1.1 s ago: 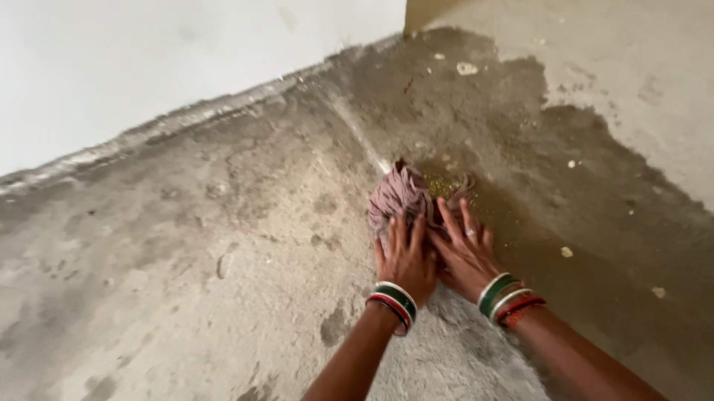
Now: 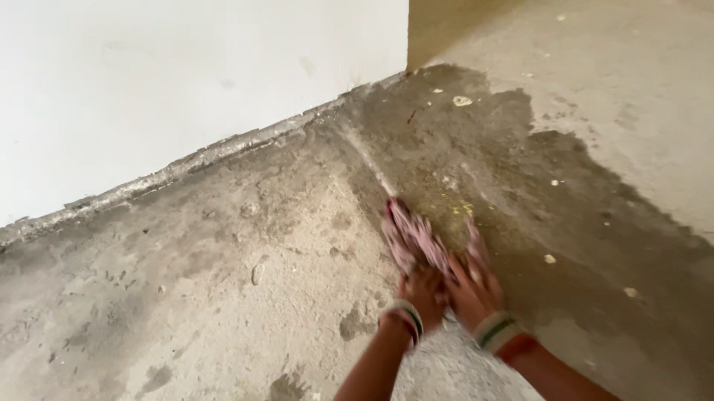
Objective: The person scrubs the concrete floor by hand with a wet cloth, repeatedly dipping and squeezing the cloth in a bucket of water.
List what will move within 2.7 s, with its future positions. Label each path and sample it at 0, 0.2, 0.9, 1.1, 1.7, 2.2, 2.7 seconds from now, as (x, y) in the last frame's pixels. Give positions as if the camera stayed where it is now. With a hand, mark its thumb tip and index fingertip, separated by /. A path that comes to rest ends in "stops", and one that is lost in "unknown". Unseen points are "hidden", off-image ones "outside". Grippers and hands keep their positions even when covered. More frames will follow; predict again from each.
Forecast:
wet pink cloth: (424, 245) (445, 277) (422, 178) (432, 204) (396, 262) (368, 172) (372, 302)
left hand: (445, 301)/(442, 273) (466, 338)/(463, 299) (404, 188)/(413, 163) (411, 214)/(421, 195) (375, 283)/(385, 254) (371, 181)/(363, 159) (368, 323)/(376, 295)
right hand: (450, 298)/(444, 277) (484, 333)/(481, 317) (442, 178)/(427, 165) (449, 210)/(439, 195) (415, 286)/(408, 256) (384, 171)/(372, 158) (401, 321)/(383, 296)

